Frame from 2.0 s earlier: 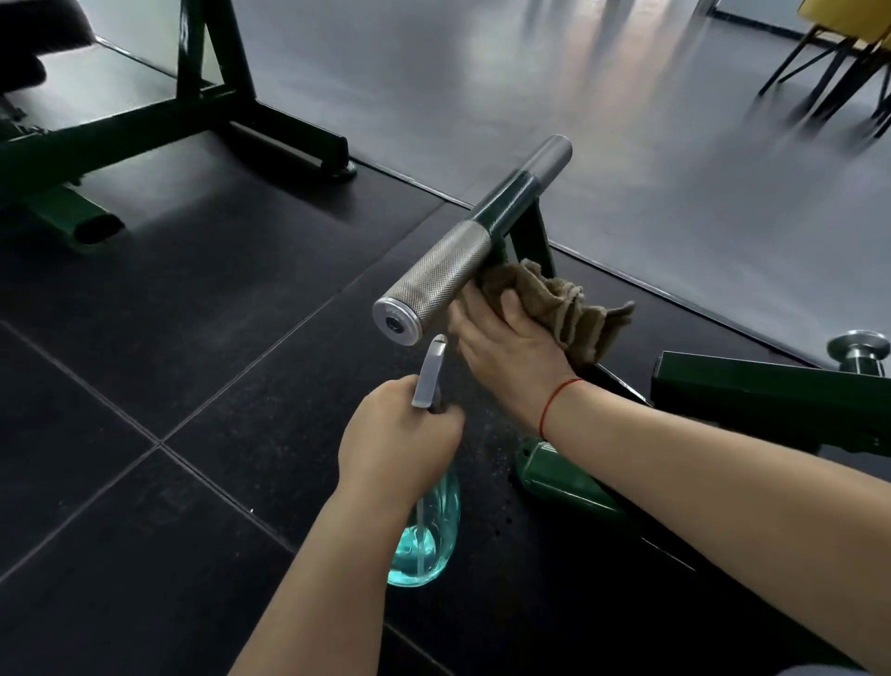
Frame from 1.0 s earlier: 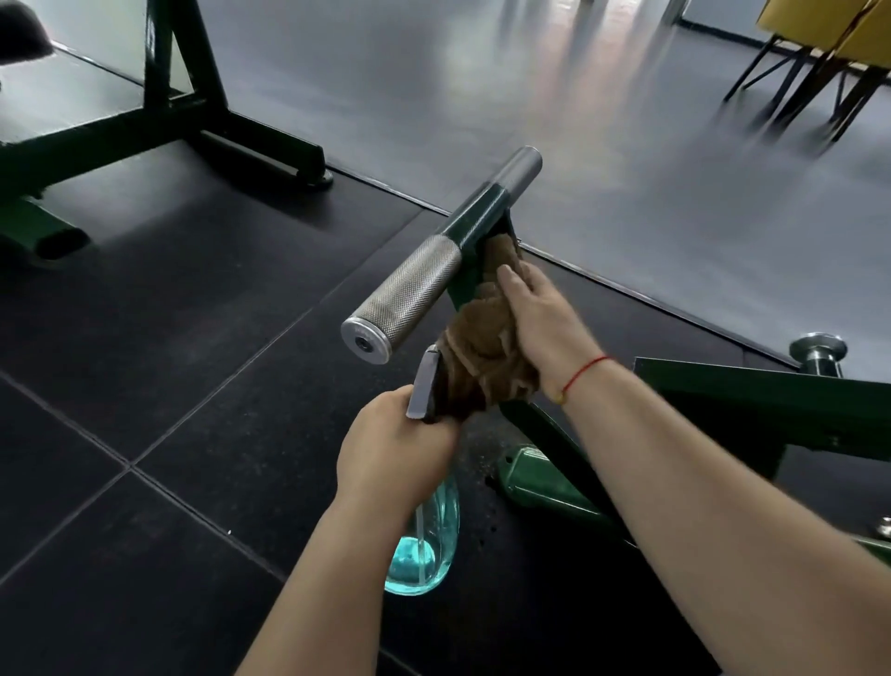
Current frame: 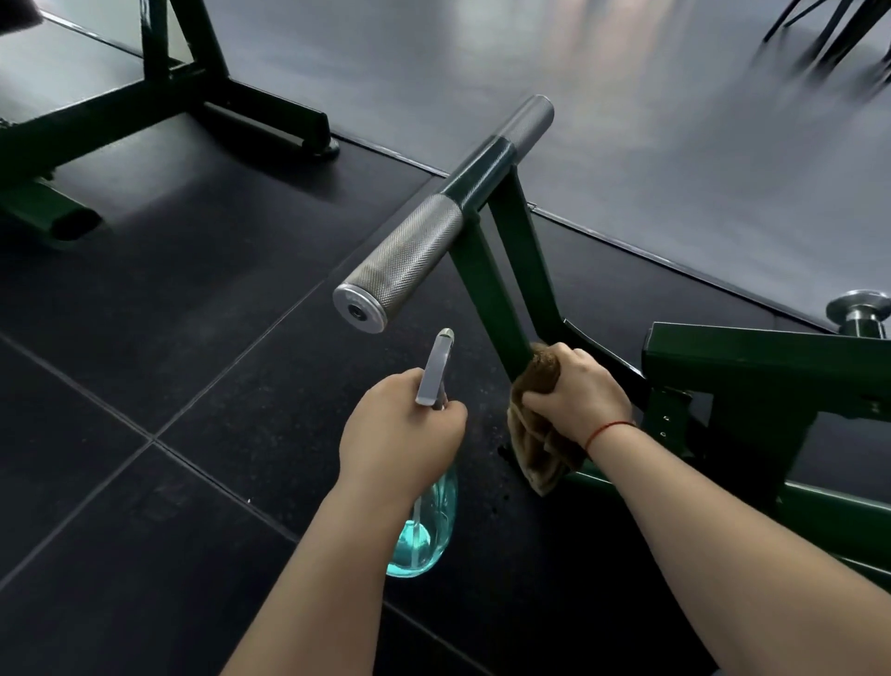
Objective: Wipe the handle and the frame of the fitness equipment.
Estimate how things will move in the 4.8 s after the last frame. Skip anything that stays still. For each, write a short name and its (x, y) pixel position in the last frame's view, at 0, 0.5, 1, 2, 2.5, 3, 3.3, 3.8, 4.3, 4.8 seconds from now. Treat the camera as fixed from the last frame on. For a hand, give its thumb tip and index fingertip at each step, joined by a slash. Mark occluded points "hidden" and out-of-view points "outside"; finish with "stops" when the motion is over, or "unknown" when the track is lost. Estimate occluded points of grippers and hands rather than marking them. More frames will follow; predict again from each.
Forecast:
teal spray bottle: (425, 496) (467, 492) (448, 493) (398, 482) (410, 489) (431, 488) (437, 489) (452, 509) (463, 508) (475, 510)
brown towel: (537, 422) (589, 459) (564, 440) (478, 326) (565, 402) (568, 386) (543, 393) (584, 437) (597, 462) (649, 510)
left hand: (443, 396)/(435, 417) (486, 400)/(479, 416) (469, 395)/(460, 413) (409, 388)/(400, 405) (426, 393)/(417, 414) (449, 395)/(444, 412) (458, 397)/(452, 411) (480, 416)/(481, 427) (496, 420)/(495, 431) (510, 427)/(508, 439)
right hand: (520, 392)/(538, 364) (576, 434)/(603, 410) (555, 409)/(583, 392) (462, 300)/(502, 261) (555, 388)/(580, 346) (565, 437)/(520, 373) (557, 372)/(554, 321) (588, 397)/(568, 389) (586, 478)/(614, 414) (670, 516)/(714, 527)

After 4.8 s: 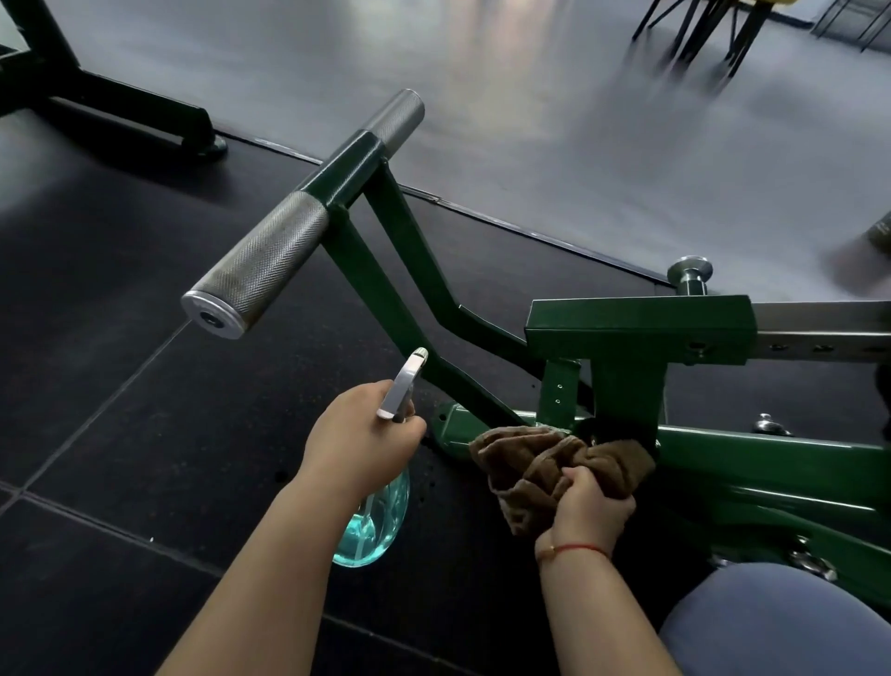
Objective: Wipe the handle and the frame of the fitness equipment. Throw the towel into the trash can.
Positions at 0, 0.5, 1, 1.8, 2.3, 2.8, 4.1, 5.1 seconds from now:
teal spray bottle: (377, 502) (350, 524) (352, 535) hidden hidden hidden hidden outside
brown towel: (550, 471) (509, 418) (422, 384) hidden hidden hidden hidden outside
left hand: (406, 415)/(405, 427) (389, 435)/(389, 441) (368, 443)/(356, 448) unknown
right hand: (565, 473)/(604, 476) (532, 415)/(521, 412) (451, 373)/(415, 371) unknown

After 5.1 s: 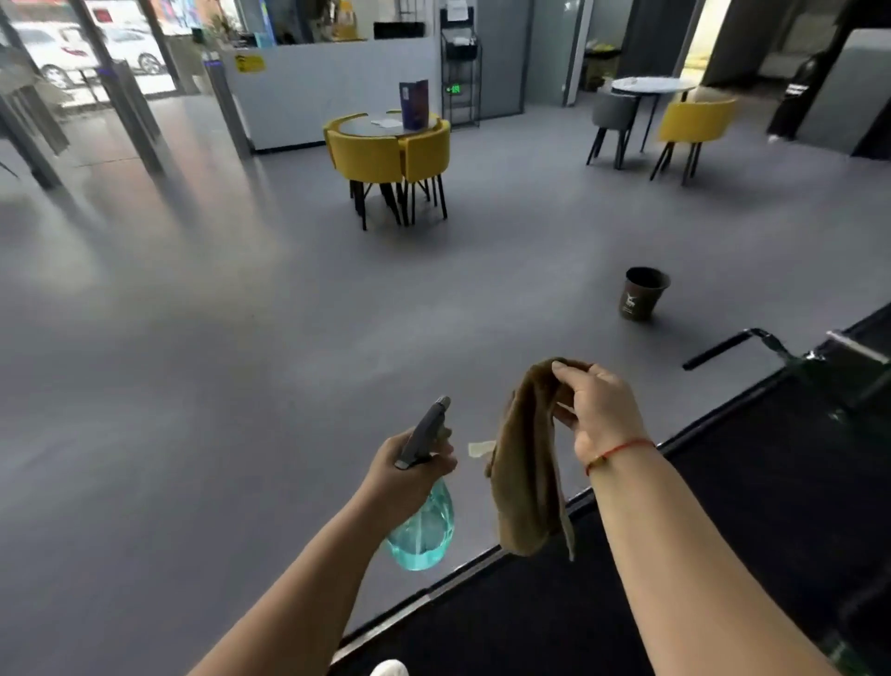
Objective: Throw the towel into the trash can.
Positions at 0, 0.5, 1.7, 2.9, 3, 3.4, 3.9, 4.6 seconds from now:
teal spray bottle: (422, 506) (453, 329) (572, 162) (631, 155) (629, 159) (625, 177) (626, 218) (620, 246)
brown towel: (528, 457) (525, 327) (604, 166) (676, 125) (675, 134) (658, 181) (651, 220) hidden
left hand: (447, 463)/(449, 448) (475, 301)/(473, 295) (594, 145)/(590, 142) (644, 147)/(643, 147) (642, 153)/(641, 151) (634, 177)/(632, 173) (631, 218)/(631, 215) (624, 254)/(617, 245)
right hand: (552, 366)/(555, 365) (587, 253)/(587, 250) (640, 121)/(642, 116) (696, 104)/(696, 100) (694, 118)/(695, 113) (672, 178)/(674, 173) (659, 219)/(660, 216) (624, 234)/(623, 245)

